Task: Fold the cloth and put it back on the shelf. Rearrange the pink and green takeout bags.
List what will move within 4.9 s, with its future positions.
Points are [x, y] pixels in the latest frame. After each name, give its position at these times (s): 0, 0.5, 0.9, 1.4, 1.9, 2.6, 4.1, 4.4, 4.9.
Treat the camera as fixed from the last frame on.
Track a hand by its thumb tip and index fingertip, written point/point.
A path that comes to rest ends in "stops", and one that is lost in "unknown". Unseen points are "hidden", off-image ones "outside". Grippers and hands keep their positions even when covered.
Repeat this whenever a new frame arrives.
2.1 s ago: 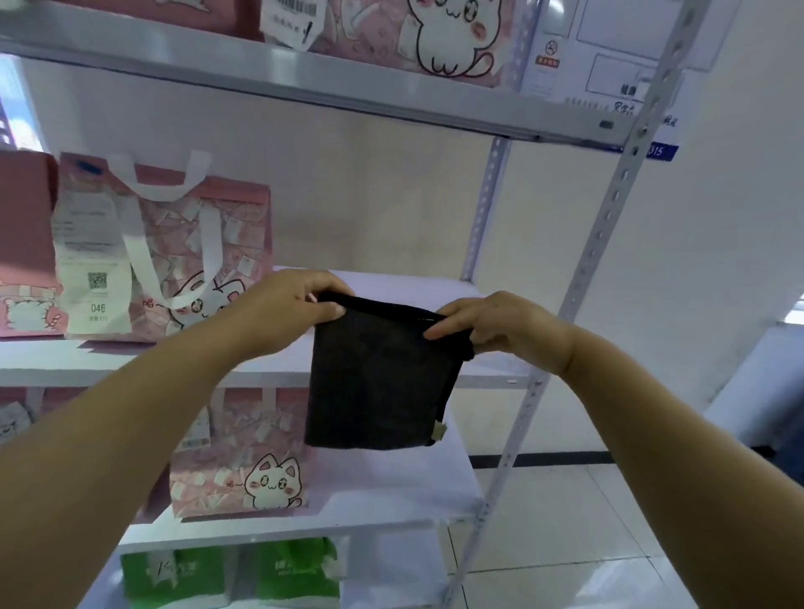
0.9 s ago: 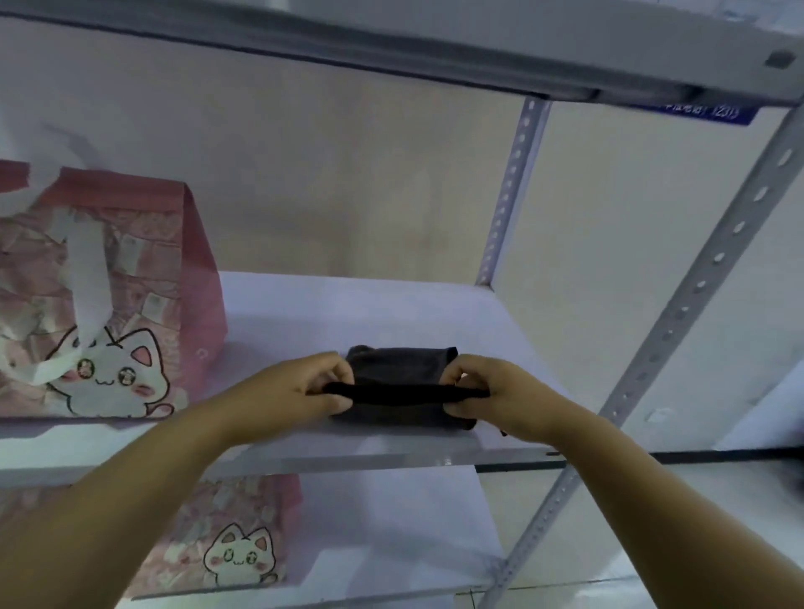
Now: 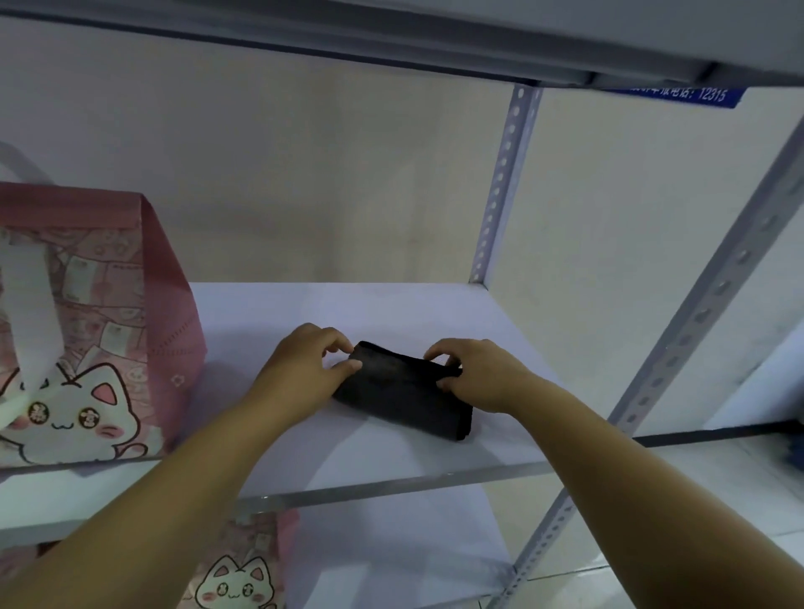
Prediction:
dark gray cloth: [404, 390] [492, 393] [511, 397] [525, 388] stops
pink patterned cat bag marked 1: outside outside outside outside outside outside [362, 357] [351, 336] [352, 332]
left hand: [357, 357]/[351, 351] [480, 418]/[484, 379] [495, 421]/[499, 394] [523, 330]/[526, 320] unknown
right hand: [441, 379]/[423, 356] [526, 398]/[523, 387] [545, 397]/[543, 387] [608, 270]/[589, 273] unknown

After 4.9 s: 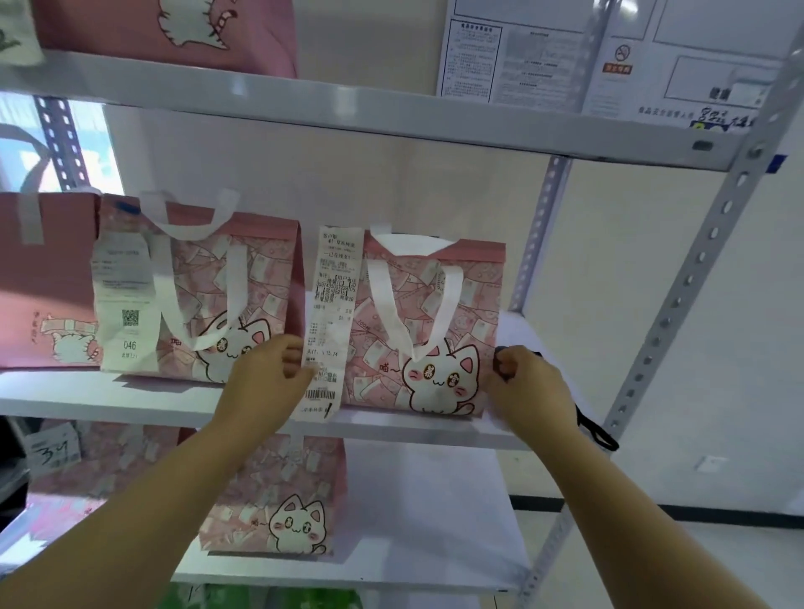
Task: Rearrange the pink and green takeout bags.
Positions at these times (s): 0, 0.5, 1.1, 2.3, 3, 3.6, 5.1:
left hand: [317, 362]/[308, 344] [103, 372]/[106, 352] outside outside outside unknown
right hand: [491, 368]/[495, 371] [318, 352]/[339, 323] outside outside outside unknown

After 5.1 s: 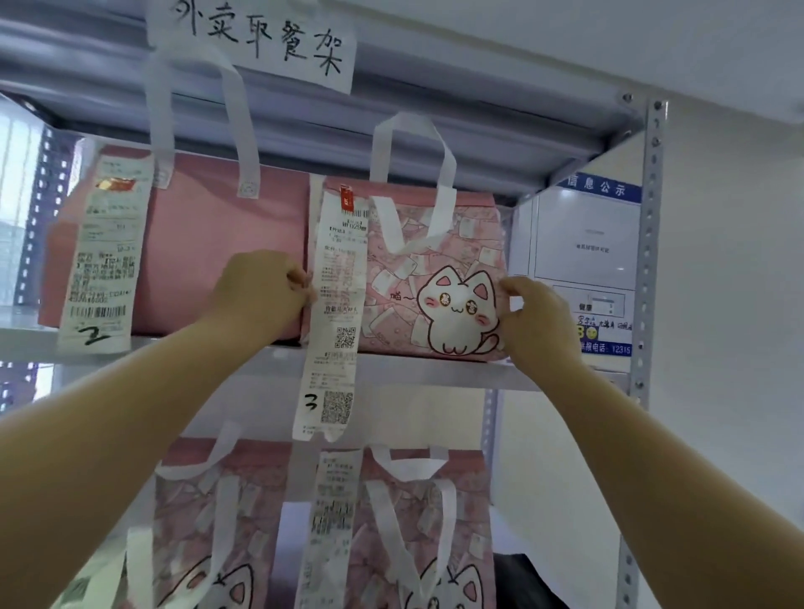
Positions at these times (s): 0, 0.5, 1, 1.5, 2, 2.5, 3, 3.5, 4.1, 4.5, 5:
pink patterned cat bag marked 1: [402, 534] [402, 534] [402, 534] [401, 546] [417, 565] outside outside outside outside outside outside
left hand: [309, 284]/[305, 284] [364, 332]/[351, 333] [358, 561]/[348, 566] [314, 607]/[307, 602] outside outside unknown
right hand: [502, 293]/[496, 281] [512, 332]/[514, 326] [488, 536]/[490, 528] [491, 604]/[488, 601] outside outside outside outside outside outside/[5, 233] outside/[11, 246]

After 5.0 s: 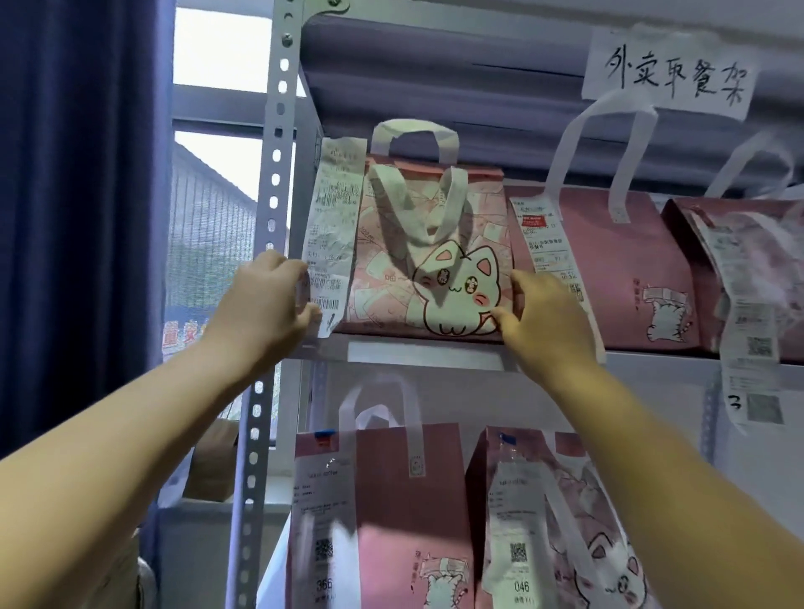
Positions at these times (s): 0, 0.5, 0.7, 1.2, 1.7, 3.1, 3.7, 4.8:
pink patterned cat bag marked 1: [415, 249] [405, 297] stops
pink patterned cat bag marked 046: [559, 525] [559, 525] [559, 525] [559, 525] [559, 525] [694, 533] [741, 526] [715, 532]
left hand: [315, 306]/[304, 275] [335, 321]/[323, 290] [344, 358]/[333, 336] [347, 550]/[341, 554] [447, 596]/[444, 563] [652, 570]/[651, 541] [723, 572]/[704, 546] [433, 587]/[422, 573]
right hand: [496, 302]/[504, 280] [494, 301]/[508, 286] [487, 334]/[497, 327] [492, 533]/[499, 532] [621, 593]/[627, 577] outside outside [550, 558]/[547, 557]

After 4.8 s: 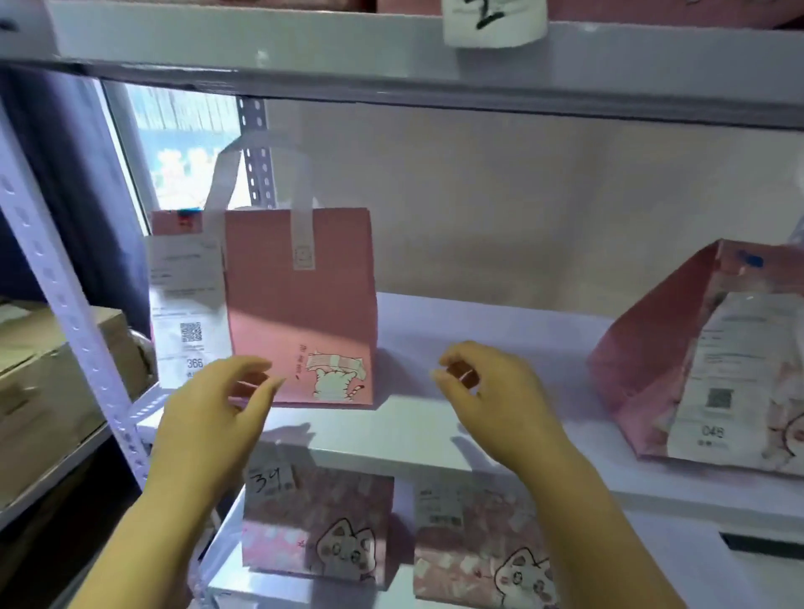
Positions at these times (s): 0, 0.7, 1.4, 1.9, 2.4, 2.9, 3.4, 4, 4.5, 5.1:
plain pink bag marked 366: [266, 306] [268, 305] [357, 390] outside outside [702, 605] [660, 566] [670, 565] stops
left hand: [281, 377]/[275, 364] [173, 352]/[175, 319] [234, 468]/[203, 455] outside outside outside outside/[617, 577] outside outside outside
right hand: [434, 366]/[437, 365] [368, 351]/[372, 337] [496, 470]/[504, 429] outside outside outside outside outside outside outside

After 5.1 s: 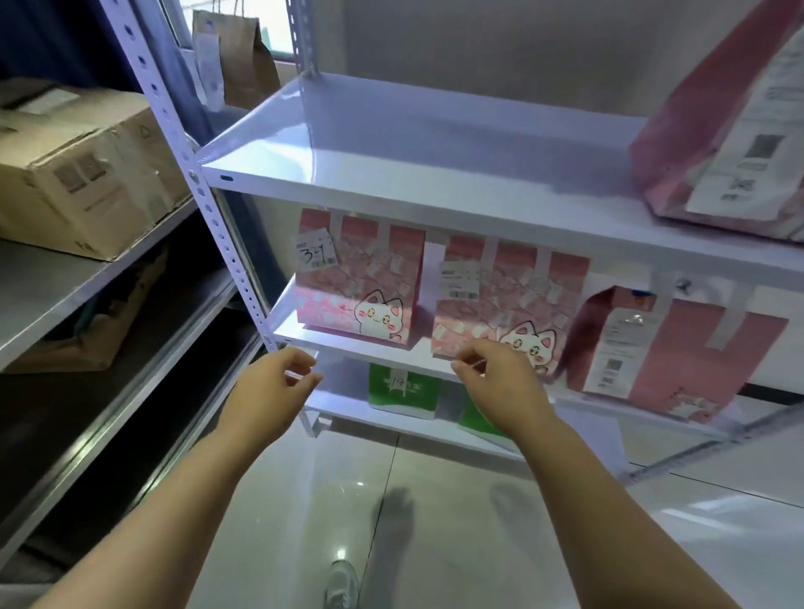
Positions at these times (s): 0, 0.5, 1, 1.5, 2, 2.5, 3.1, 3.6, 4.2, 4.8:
pink patterned cat bag marked J802: [359, 279] [359, 279] [364, 285] [354, 338] [364, 342] [460, 125] [531, 124] [567, 119] [556, 91] [556, 91]
left hand: [319, 370]/[318, 363] [296, 316]/[290, 294] [293, 307]/[298, 296] [268, 366]/[264, 359] [230, 435]/[221, 433] [264, 228]/[248, 212] [409, 136]/[399, 125] [447, 114]/[446, 112] [388, 233]/[384, 213] [351, 446]/[348, 432]
right hand: [454, 358]/[451, 357] [393, 329]/[405, 319] [400, 331]/[412, 318] [405, 378]/[410, 369] [452, 433]/[462, 434] [627, 251]/[654, 238] [648, 172]/[662, 161] [642, 177]/[655, 154] [604, 260]/[616, 243] [478, 464]/[486, 450]

